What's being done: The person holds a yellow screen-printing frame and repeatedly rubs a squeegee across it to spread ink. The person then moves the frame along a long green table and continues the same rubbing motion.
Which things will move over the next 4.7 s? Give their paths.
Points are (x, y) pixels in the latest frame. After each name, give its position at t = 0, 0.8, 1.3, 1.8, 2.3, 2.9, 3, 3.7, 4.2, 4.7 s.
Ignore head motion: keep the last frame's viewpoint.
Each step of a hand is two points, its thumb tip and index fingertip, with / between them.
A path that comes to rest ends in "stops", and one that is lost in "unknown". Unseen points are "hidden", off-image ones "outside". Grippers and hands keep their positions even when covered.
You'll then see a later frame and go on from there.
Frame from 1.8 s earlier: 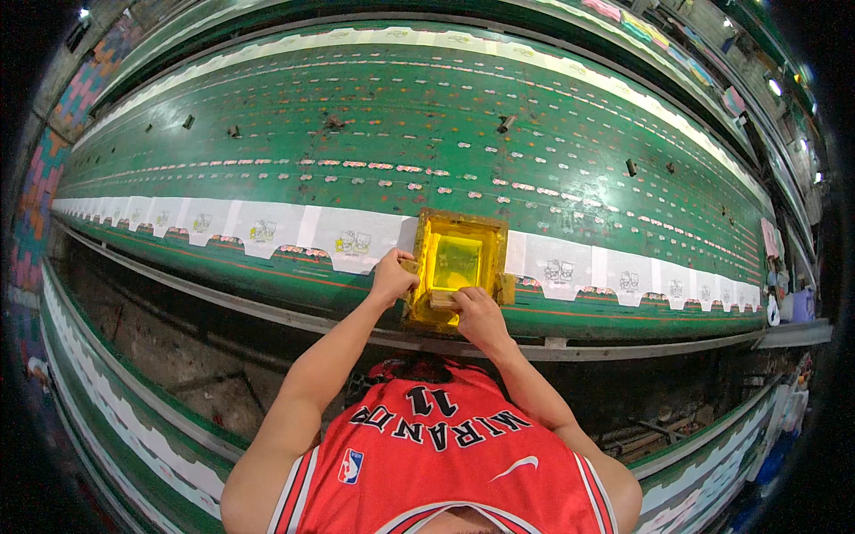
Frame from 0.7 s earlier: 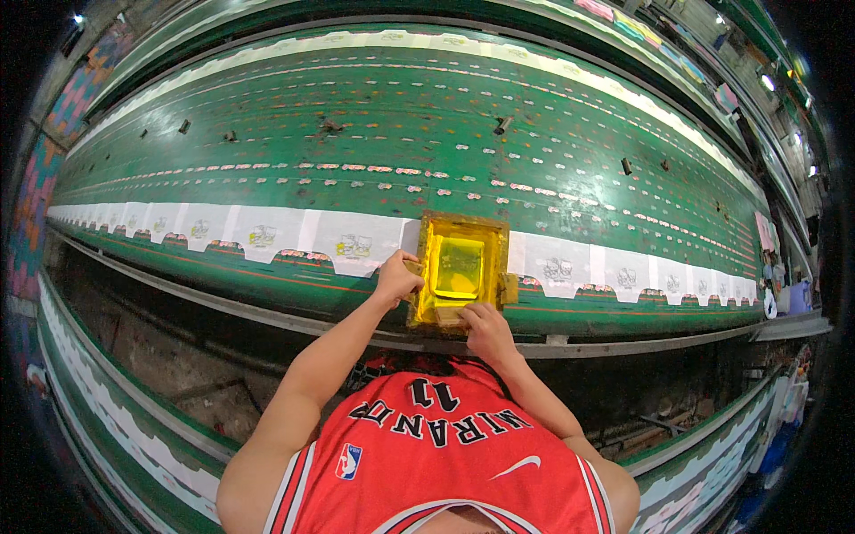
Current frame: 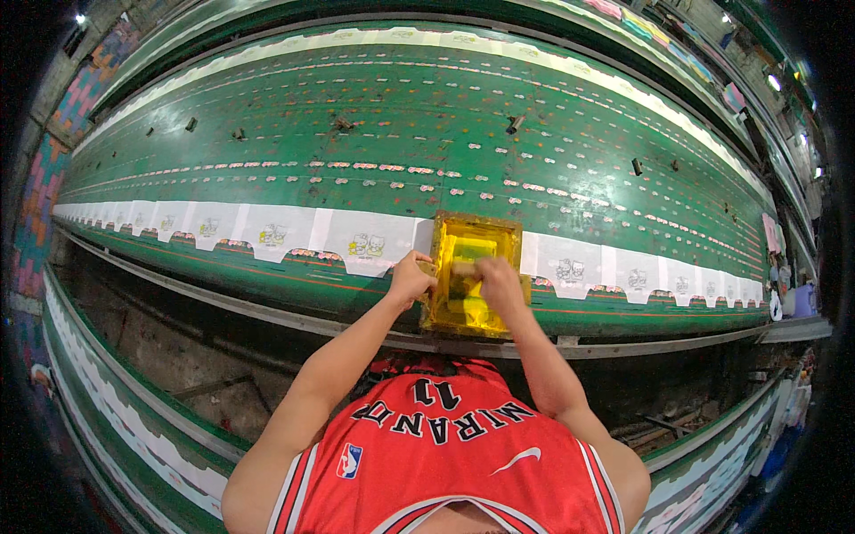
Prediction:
yellow screen-printing frame: (473, 272) (561, 277) (563, 281) stops
wooden squeegee: (472, 271) (563, 306) (571, 311) (567, 311) (569, 312) (573, 270) (573, 254) (577, 276) (571, 308) (570, 261)
left hand: (435, 287)/(429, 262) (527, 289)/(519, 266) (533, 293)/(524, 270) (533, 295)/(524, 271) (531, 293)/(523, 272) (532, 293)/(523, 272) (536, 294)/(526, 273) (535, 282)/(525, 274) (534, 284)/(524, 273) (536, 295)/(524, 273)
right hand: (485, 276)/(478, 269) (573, 316)/(570, 305) (580, 319)/(577, 308) (578, 321)/(574, 309) (579, 322)/(574, 310) (583, 275)/(581, 269) (580, 258)/(578, 253) (591, 277)/(584, 272) (580, 312)/(585, 307) (577, 266)/(577, 263)

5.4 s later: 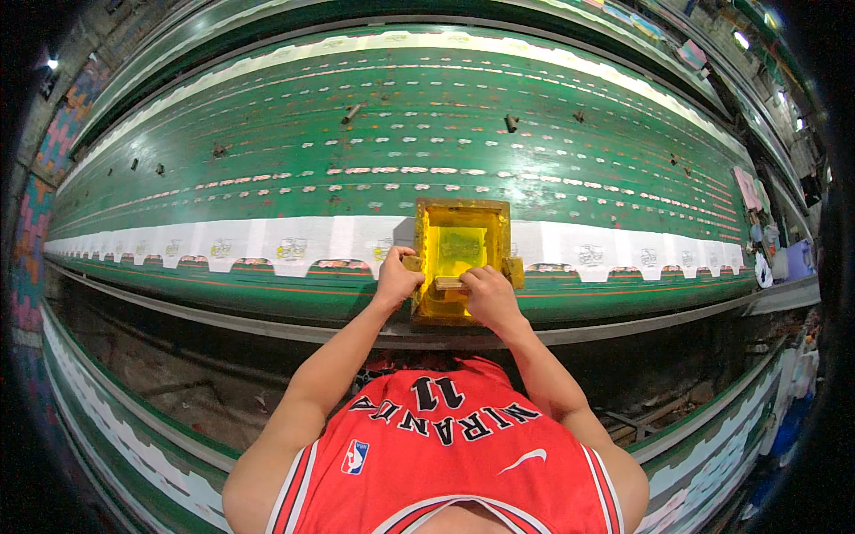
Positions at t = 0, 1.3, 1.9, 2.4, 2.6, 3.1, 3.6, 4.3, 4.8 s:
yellow screen-printing frame: (461, 259) (498, 266) (499, 266) (564, 262) (584, 265) stops
wooden squeegee: (456, 284) (501, 279) (500, 292) (570, 282) (591, 284) (594, 286) (597, 290) (588, 251) (594, 288)
left hand: (421, 275)/(411, 254) (463, 283)/(451, 262) (464, 280)/(452, 260) (531, 274)/(521, 255) (556, 280)/(546, 261) stops
right hand: (471, 290)/(465, 282) (514, 286)/(507, 276) (512, 296)/(510, 290) (582, 289)/(578, 280) (601, 290)/(598, 282) (604, 292)/(600, 284) (607, 298)/(605, 287) (596, 253)/(593, 247) (603, 294)/(601, 286)

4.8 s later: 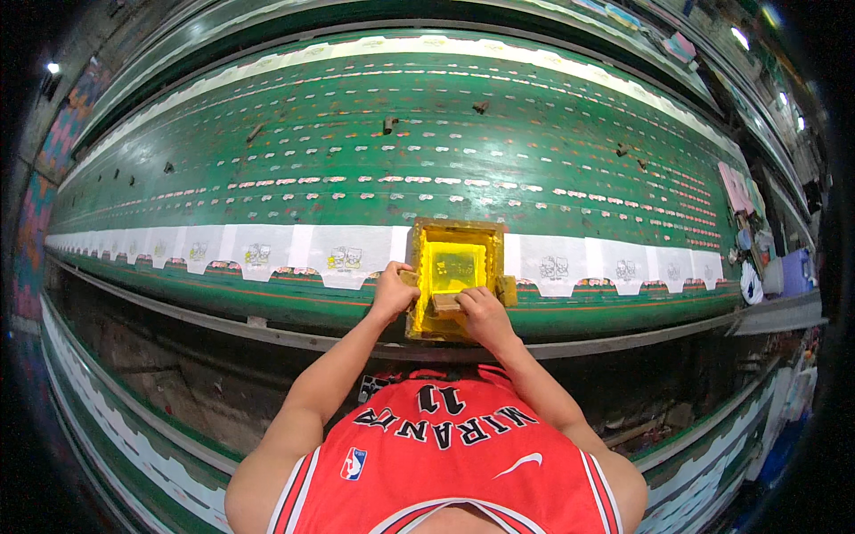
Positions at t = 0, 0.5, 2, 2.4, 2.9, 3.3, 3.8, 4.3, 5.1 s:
yellow screen-printing frame: (456, 276) (532, 275) (549, 285) (547, 280) (596, 274) (616, 281) stops
wooden squeegee: (452, 302) (536, 299) (551, 274) (550, 304) (605, 294) (627, 300) (629, 304) (629, 312) (623, 303)
left hand: (416, 292)/(406, 271) (495, 291)/(483, 271) (518, 300)/(506, 279) (515, 296)/(504, 276) (568, 290)/(557, 271) (594, 294)/(584, 278) stops
right hand: (466, 310)/(459, 300) (549, 306)/(545, 297) (565, 278)/(559, 271) (564, 307)/(559, 298) (615, 305)/(613, 292) (635, 306)/(633, 296) (636, 312)/(634, 300) (638, 319)/(635, 307) (632, 308)/(630, 299)

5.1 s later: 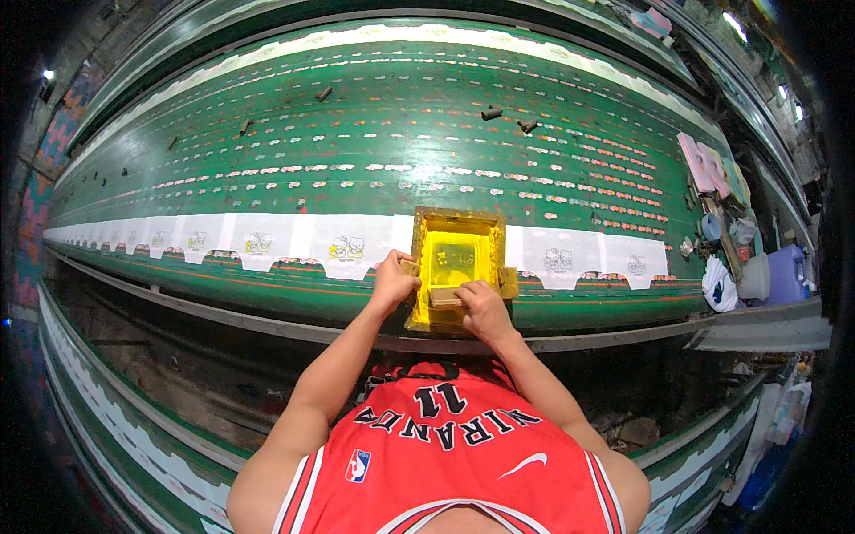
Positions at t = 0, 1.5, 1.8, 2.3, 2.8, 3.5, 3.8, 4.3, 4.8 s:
yellow screen-printing frame: (457, 268) (554, 271) (556, 272) (553, 273) (556, 272) (554, 273) (555, 273) (614, 273) (633, 274)
wooden squeegee: (450, 298) (555, 301) (557, 301) (556, 301) (562, 310) (555, 285) (559, 297) (619, 294) (638, 294)
left hand: (418, 283)/(408, 262) (520, 286)/(509, 267) (523, 288)/(512, 268) (522, 288)/(511, 269) (521, 288)/(511, 267) (521, 289)/(510, 268) (525, 287)/(512, 268) (586, 288)/(576, 269) (610, 288)/(600, 269)
right hand: (468, 305)/(460, 293) (569, 311)/(562, 297) (572, 310)/(565, 297) (570, 312)/(565, 297) (577, 319)/(570, 305) (572, 288)/(566, 277) (575, 305)/(569, 293) (630, 301)/(626, 290) (649, 302)/(645, 291)

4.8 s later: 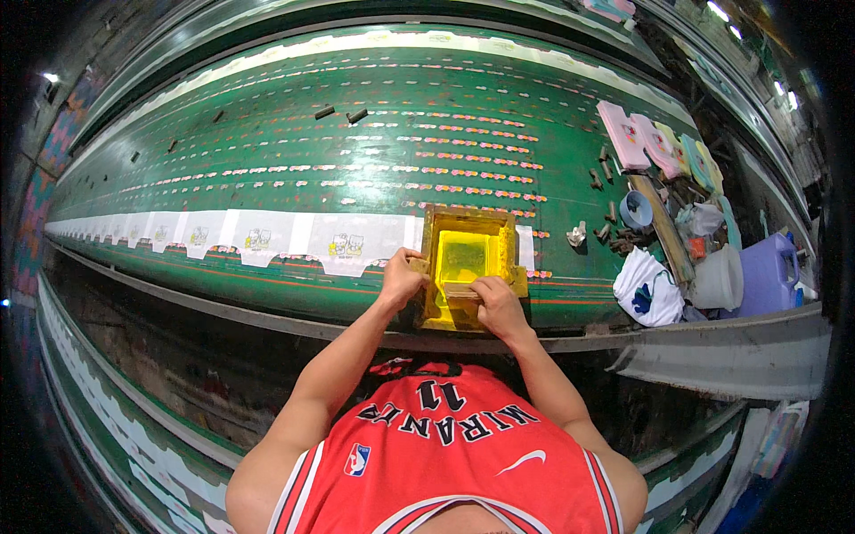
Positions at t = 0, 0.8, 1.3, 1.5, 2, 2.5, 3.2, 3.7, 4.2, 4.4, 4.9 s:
yellow screen-printing frame: (469, 266) (469, 267) (469, 267) (468, 268) (470, 269) (474, 268) (570, 460) (555, 515) outside outside outside
wooden squeegee: (464, 290) (466, 292) (467, 266) (469, 234) (468, 310) (456, 323) (519, 470) (516, 508) (499, 523) (501, 522) (504, 503)
left hand: (428, 281)/(418, 258) (432, 282)/(421, 261) (432, 281)/(422, 260) (432, 280)/(422, 259) (430, 278)/(420, 258) (427, 270)/(424, 245) (547, 418)/(568, 400) (558, 476)/(579, 469) (549, 512)/(566, 514) (546, 518)/(560, 522) (537, 515)/(541, 526)
right hand: (485, 302)/(474, 287) (486, 304)/(477, 288) (486, 276)/(477, 262) (487, 239)/(478, 228) (486, 325)/(474, 307) (457, 350)/(470, 327) (520, 511)/(535, 514) outside outside outside outside

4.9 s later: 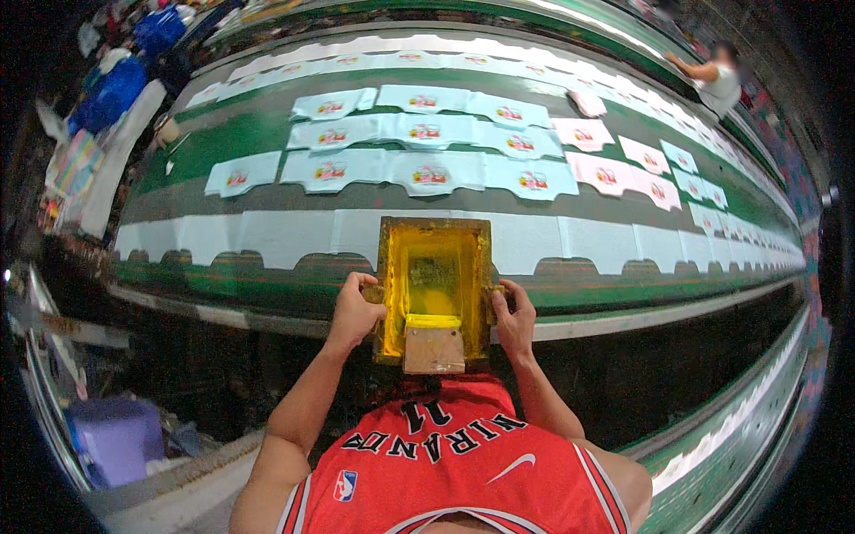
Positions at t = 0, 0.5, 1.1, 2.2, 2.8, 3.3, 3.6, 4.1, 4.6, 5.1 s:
yellow screen-printing frame: (434, 288) (470, 315) (474, 342) (490, 380) (500, 387) (477, 332) (447, 315) (453, 287) (469, 268) (433, 274)
wooden squeegee: (434, 347) (451, 370) (452, 393) (461, 425) (470, 432) (459, 392) (439, 376) (452, 349) (480, 329) (472, 326)
left hand: (384, 310)/(373, 284) (416, 319)/(416, 293) (419, 345)/(419, 317) (436, 377)/(442, 349) (447, 381)/(453, 352) (419, 339)/(411, 303) (399, 338)/(386, 297) (406, 314)/(390, 278) (423, 299)/(403, 266) (404, 322)/(372, 298)
right hand: (495, 293)/(501, 282) (524, 337)/(532, 329) (527, 366)/(534, 359) (542, 403)/(545, 398) (554, 407)/(554, 404) (545, 346)/(545, 344) (510, 321)/(513, 322) (515, 285)/(517, 288) (548, 251)/(535, 250) (510, 235)/(493, 246)

